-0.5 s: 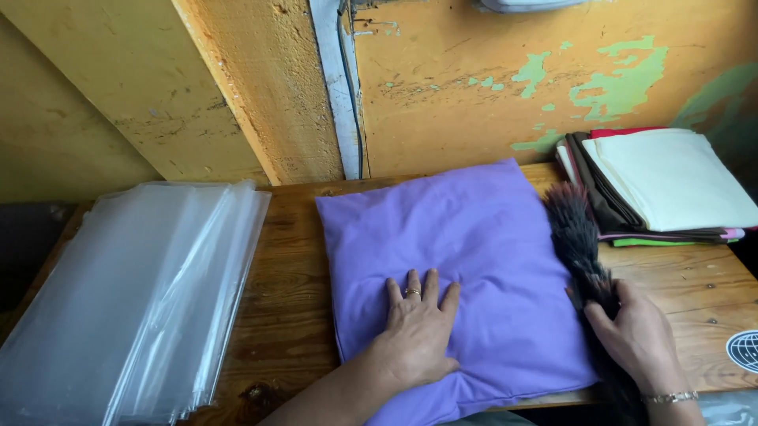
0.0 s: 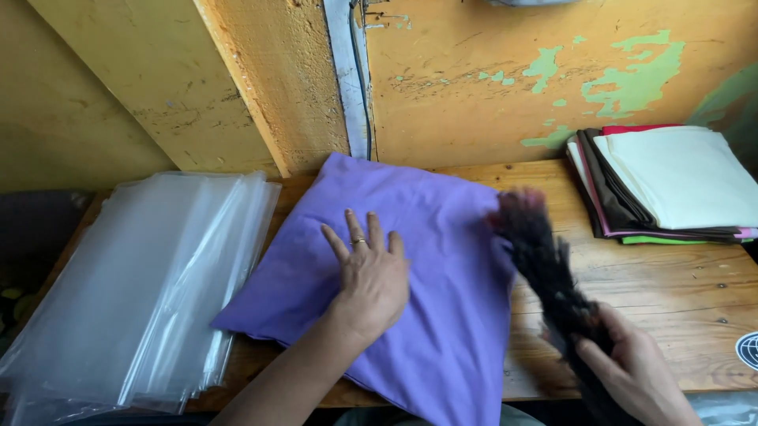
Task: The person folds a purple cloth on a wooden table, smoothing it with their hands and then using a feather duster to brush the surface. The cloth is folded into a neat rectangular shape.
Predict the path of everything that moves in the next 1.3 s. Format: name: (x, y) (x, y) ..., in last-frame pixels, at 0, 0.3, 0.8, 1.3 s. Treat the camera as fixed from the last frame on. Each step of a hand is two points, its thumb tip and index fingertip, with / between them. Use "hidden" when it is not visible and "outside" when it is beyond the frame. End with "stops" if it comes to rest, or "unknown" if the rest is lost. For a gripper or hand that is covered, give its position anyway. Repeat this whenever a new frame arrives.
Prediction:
purple cloth cushion: (388, 278) (392, 277) (414, 289) (415, 288)
black feather duster: (563, 302) (562, 281) (562, 279) (514, 244)
left hand: (405, 261)/(391, 238) (473, 286)/(438, 235) (379, 306)/(401, 308) (460, 305)/(427, 245)
right hand: (580, 342)/(567, 321) (574, 310)/(568, 295) (579, 308)/(575, 290) (542, 256)/(520, 238)

